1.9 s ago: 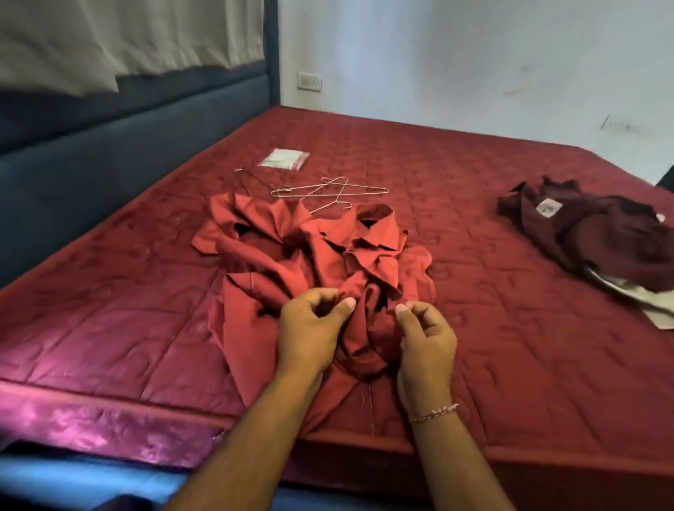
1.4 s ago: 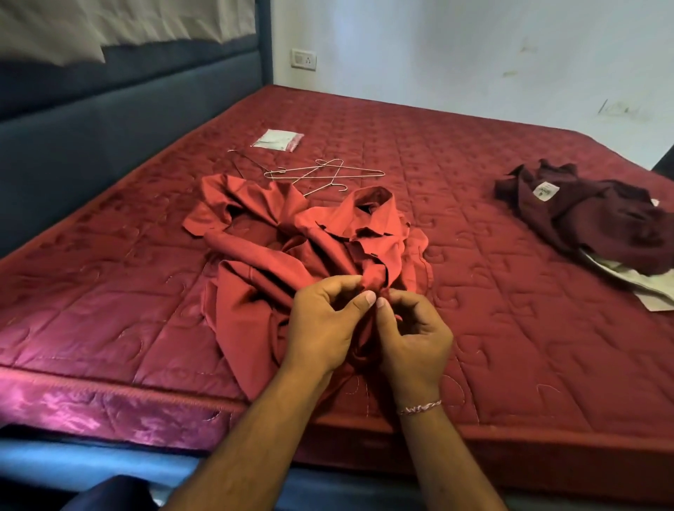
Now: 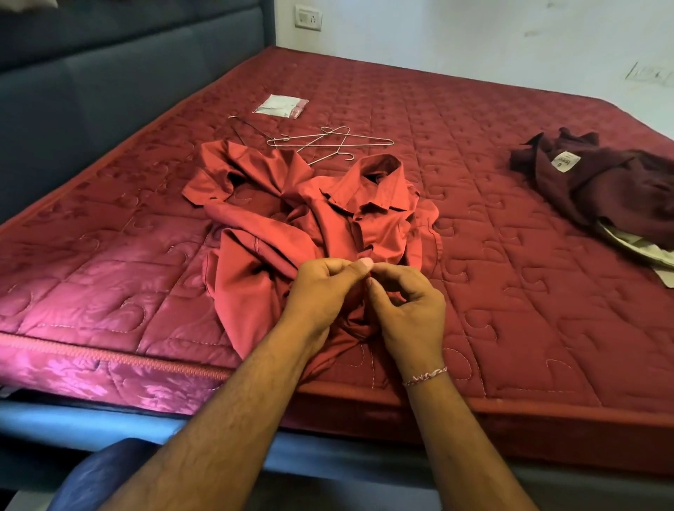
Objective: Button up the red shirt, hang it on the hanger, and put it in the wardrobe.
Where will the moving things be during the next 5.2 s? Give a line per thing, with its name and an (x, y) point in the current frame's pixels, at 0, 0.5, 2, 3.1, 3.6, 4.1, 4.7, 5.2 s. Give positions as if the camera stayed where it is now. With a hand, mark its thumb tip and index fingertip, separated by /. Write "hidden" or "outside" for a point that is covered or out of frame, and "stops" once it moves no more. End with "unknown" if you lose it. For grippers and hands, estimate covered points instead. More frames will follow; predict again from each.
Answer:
red button-up shirt: (321, 230) (324, 223) (334, 227) (327, 229) (328, 232) (328, 233) stops
left hand: (367, 267)/(371, 278) (343, 243)/(347, 250) (354, 258)/(359, 261) (350, 260)/(354, 268) (364, 260)/(362, 272) (358, 269)/(357, 280) (360, 272)/(363, 280) (356, 278)/(360, 280)
right hand: (371, 280)/(371, 265) (366, 282)/(367, 280) (381, 262)/(384, 257) (377, 268)/(377, 262) (371, 271)/(373, 265) (372, 274)/(369, 264) (368, 279)/(366, 266) (383, 274)/(363, 267)

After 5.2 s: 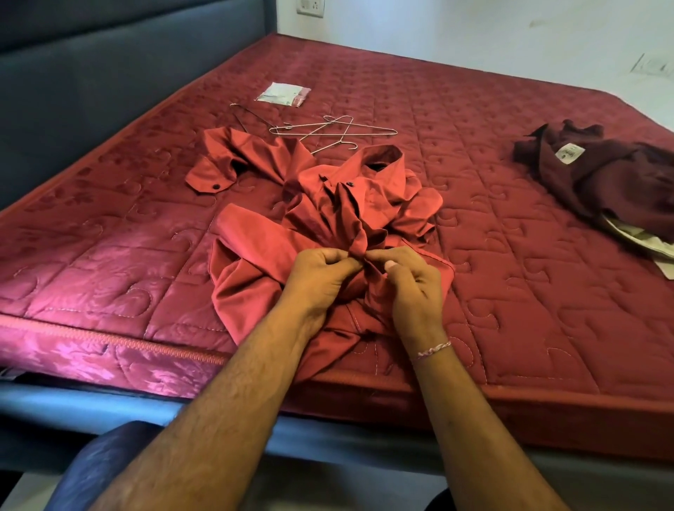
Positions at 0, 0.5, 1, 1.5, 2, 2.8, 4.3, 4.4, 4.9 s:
red button-up shirt: (332, 224) (332, 224) (333, 225) (351, 216) (382, 171) (319, 234) (339, 192) (324, 206) (315, 210)
left hand: (361, 266)/(365, 267) (359, 262)/(366, 269) (362, 264)/(367, 268) (341, 220)/(344, 233) (341, 17)/(341, 14) (316, 315)/(311, 320) (336, 205)/(328, 212) (343, 256)/(337, 254) (336, 268)/(340, 264)
right hand: (389, 261)/(368, 254) (364, 269)/(369, 255) (366, 270)/(370, 260) (366, 272)/(369, 265) (497, 17)/(503, 27) (348, 304)/(362, 333) (375, 226)/(381, 238) (359, 254)/(366, 268) (343, 273)/(345, 270)

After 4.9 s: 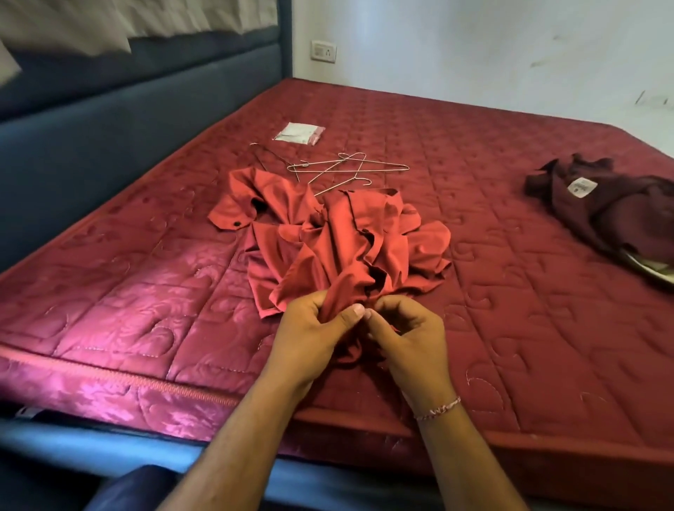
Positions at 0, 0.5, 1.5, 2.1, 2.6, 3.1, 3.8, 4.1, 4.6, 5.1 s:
red button-up shirt: (337, 251) (339, 254) (339, 254) (340, 257) (346, 254) (357, 269) (354, 273) (361, 278) (358, 274) (352, 268)
left hand: (358, 308)/(362, 304) (356, 310)/(360, 319) (358, 307)/(356, 320) (351, 312)/(359, 315) (328, 227)/(350, 225) (324, 297)/(334, 291) (301, 241)/(299, 239) (333, 280)/(331, 271) (312, 306)/(317, 301) (353, 308)/(352, 313)
right hand: (366, 313)/(368, 310) (366, 315)/(371, 310) (358, 322)/(358, 309) (366, 319)/(365, 313) (426, 277)/(426, 283) (434, 288)/(430, 295) (430, 284)/(431, 294) (437, 292)/(435, 302) (455, 302)/(437, 297) (408, 321)/(417, 325)

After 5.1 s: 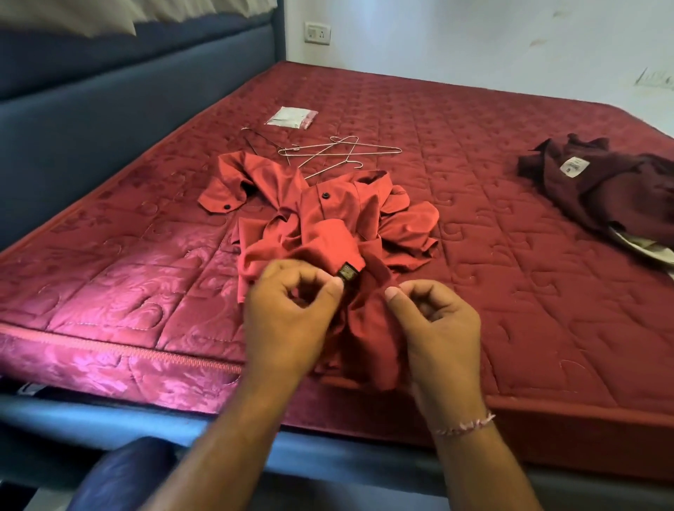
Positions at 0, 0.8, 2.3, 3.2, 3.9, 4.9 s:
red button-up shirt: (332, 242) (323, 247) (322, 250) (323, 252) (328, 282) (326, 282)
wire hanger: (261, 143) (261, 143) (261, 143) (261, 143) hidden (269, 160)
left hand: (334, 282)/(332, 286) (346, 304)/(348, 305) (350, 318)/(352, 315) (343, 324)/(351, 319) (344, 232)/(339, 201) (294, 198)/(279, 193)
right hand: (388, 294)/(394, 296) (367, 322)/(351, 295) (352, 326)/(360, 312) (357, 330)/(364, 316) (342, 327)/(332, 341) (352, 233)/(362, 211)

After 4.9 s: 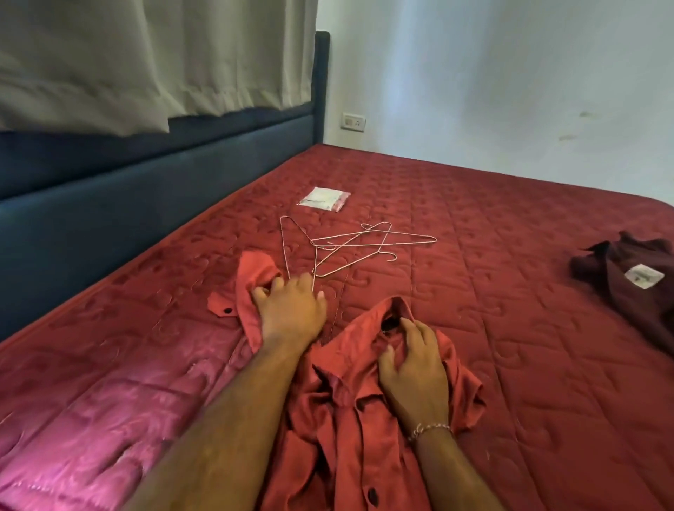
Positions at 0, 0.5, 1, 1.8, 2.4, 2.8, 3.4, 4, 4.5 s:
red button-up shirt: (353, 411) (329, 440) (345, 448) (402, 497) (451, 484) (417, 481) (394, 469) (384, 461) (378, 458)
wire hanger: (299, 256) (279, 252) (320, 243) (454, 341) (519, 269) (490, 307) (443, 316) (411, 334) (411, 334)
left hand: (321, 297)/(306, 289) (269, 281)/(247, 277) (204, 282)/(237, 301) (370, 320)/(370, 340) (423, 339)/(426, 330) (432, 280)/(442, 279) (388, 297)/(398, 273) (402, 351)/(401, 335) (384, 351)/(380, 353)
right hand: (388, 350)/(400, 321) (391, 352)/(401, 321) (470, 332)/(453, 285) (488, 273)/(484, 302) (607, 263)/(569, 289) (551, 307)/(530, 297) (440, 297)/(450, 313) (443, 365)/(448, 379) (438, 355)/(436, 354)

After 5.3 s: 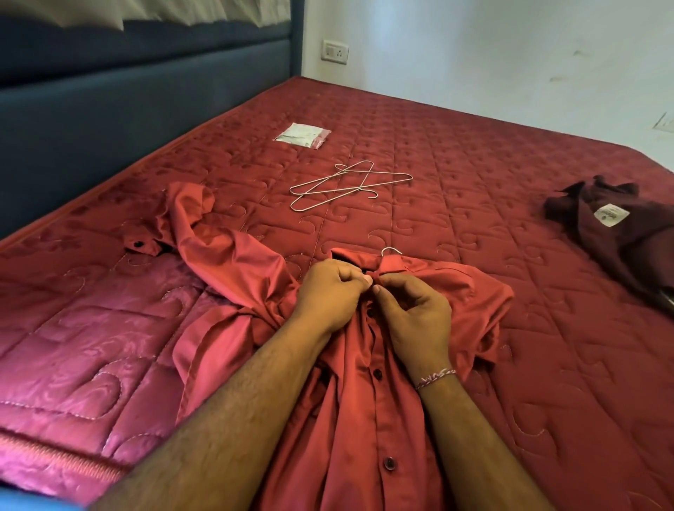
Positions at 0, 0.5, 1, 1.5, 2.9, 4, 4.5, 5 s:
left hand: (370, 280)/(371, 292) (367, 293)/(363, 299) (375, 296)/(381, 280) (375, 295)/(374, 282) unknown
right hand: (377, 290)/(377, 282) (375, 298)/(370, 292) (384, 297)/(385, 295) (393, 294)/(381, 290) unknown

